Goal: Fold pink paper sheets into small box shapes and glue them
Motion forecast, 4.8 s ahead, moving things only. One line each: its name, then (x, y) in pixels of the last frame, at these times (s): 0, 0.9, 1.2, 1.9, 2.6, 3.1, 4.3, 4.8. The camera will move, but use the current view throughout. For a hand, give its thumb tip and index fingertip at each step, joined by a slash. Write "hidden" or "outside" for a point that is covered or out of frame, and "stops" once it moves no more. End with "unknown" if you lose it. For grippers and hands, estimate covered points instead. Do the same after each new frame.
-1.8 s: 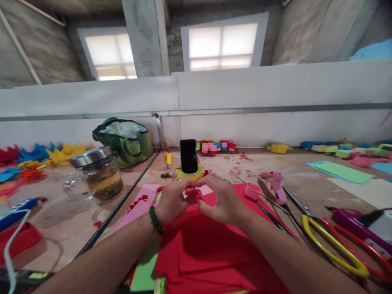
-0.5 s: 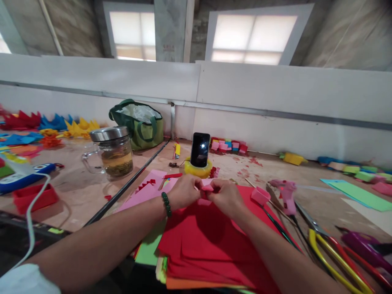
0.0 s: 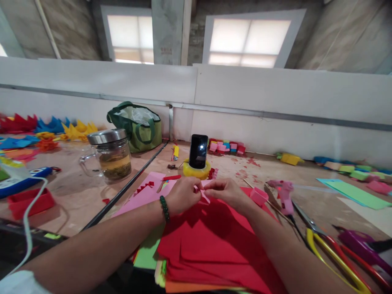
left hand: (199, 192)/(203, 194) (202, 196)/(208, 187) (203, 175)/(209, 180) (207, 178)/(216, 188) (207, 176)/(221, 187) (210, 181)/(219, 183) (208, 178)/(223, 188) (208, 178)/(223, 189)

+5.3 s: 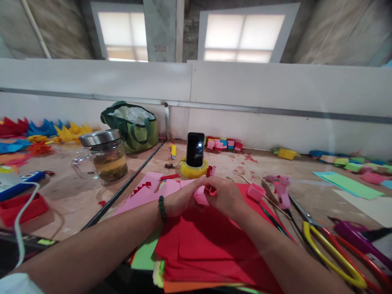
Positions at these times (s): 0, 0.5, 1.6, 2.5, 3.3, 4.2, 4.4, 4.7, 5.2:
small pink paper box: (202, 195) (204, 192) (198, 185) (203, 186) (202, 185) (203, 186) (201, 184) (200, 180) (202, 184)
left hand: (205, 177)/(218, 184) (205, 182)/(212, 186) (197, 175)/(205, 179) (202, 185)/(206, 183) (197, 190)/(201, 190) (201, 187)/(204, 184) (197, 181)/(204, 178) (194, 176)/(202, 175) (195, 180)/(207, 179)
right hand: (209, 190)/(203, 192) (211, 187)/(203, 185) (215, 174)/(212, 181) (208, 185)/(209, 189) (206, 186)/(207, 191) (208, 186)/(208, 190) (208, 181)/(208, 186) (204, 177)/(202, 172) (201, 188)/(198, 179)

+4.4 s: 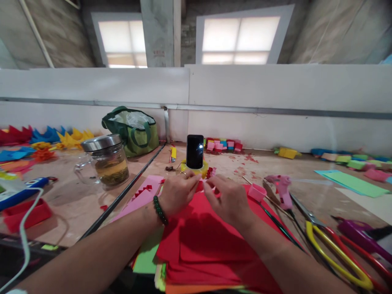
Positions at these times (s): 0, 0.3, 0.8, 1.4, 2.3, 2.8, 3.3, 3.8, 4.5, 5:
small pink paper box: (200, 185) (199, 182) (202, 186) (200, 188) (203, 181) (198, 187) (202, 192) (205, 190) (205, 190) (212, 206)
left hand: (197, 183)/(203, 179) (193, 178)/(202, 177) (194, 182)/(206, 181) (195, 184)/(202, 182) (195, 168)/(205, 165) (199, 171)/(207, 177) (205, 180)/(212, 183) (207, 182)/(213, 179) (203, 196)/(210, 184) (206, 192)/(205, 173)
right hand: (208, 182)/(208, 188) (204, 179)/(201, 174) (201, 190)/(197, 181) (201, 191)/(197, 184) (208, 184)/(202, 178) (205, 182)/(205, 180) (208, 184)/(203, 187) (213, 183)/(210, 188) (211, 186)/(215, 196) (216, 198)/(225, 204)

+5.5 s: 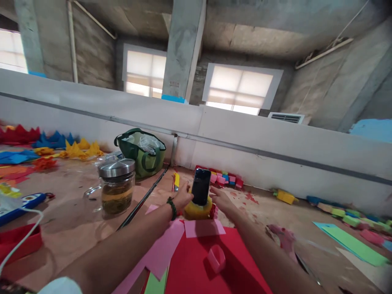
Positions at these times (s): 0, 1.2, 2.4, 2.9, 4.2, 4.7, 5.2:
small pink paper box: (216, 259) (216, 259) (216, 259) (216, 259) (211, 269) stops
right hand: (213, 199)/(204, 186) (200, 193)/(202, 183) (199, 188)/(204, 182) (217, 185)/(213, 186) (225, 259)/(221, 263) (227, 260)/(216, 259) (227, 260)/(216, 260)

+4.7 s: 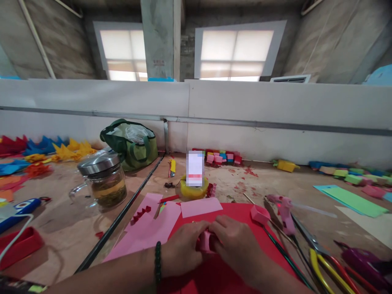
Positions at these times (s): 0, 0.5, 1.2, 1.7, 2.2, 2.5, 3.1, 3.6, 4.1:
small pink paper box: (206, 241) (208, 242) (207, 267) (206, 265) (204, 236) (207, 243) (213, 238) (214, 244) (214, 244)
left hand: (212, 256)/(216, 240) (219, 268)/(223, 225) outside/(217, 280) outside/(215, 275) (211, 260)/(216, 229) (204, 253)/(217, 227) (205, 256)/(218, 221) (208, 265)/(216, 224) (168, 213)/(167, 215)
right hand: (221, 233)/(210, 233) (221, 234)/(211, 235) (213, 253)/(207, 256) (209, 249)/(202, 248) (211, 260)/(206, 255) (209, 255)/(210, 258) (209, 242)/(211, 252) (230, 248)/(223, 248) (279, 257)/(280, 259)

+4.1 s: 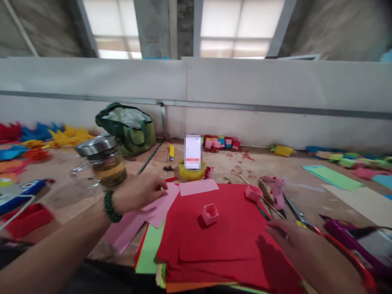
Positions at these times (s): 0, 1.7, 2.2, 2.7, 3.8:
pink zigzag-edged paper strip: (209, 172) (218, 176) (225, 178) (222, 184) (209, 160)
pink hot glue gun: (276, 189) (276, 189) (276, 189) (276, 189) (296, 179)
left hand: (167, 191)/(166, 193) (219, 173)/(216, 168) (230, 180)/(223, 179) (236, 197)/(233, 186) (217, 167)/(217, 160)
right hand: (268, 226)/(269, 228) (248, 238)/(243, 235) (247, 243)/(243, 236) (238, 200)/(234, 191) (284, 179)/(288, 185)

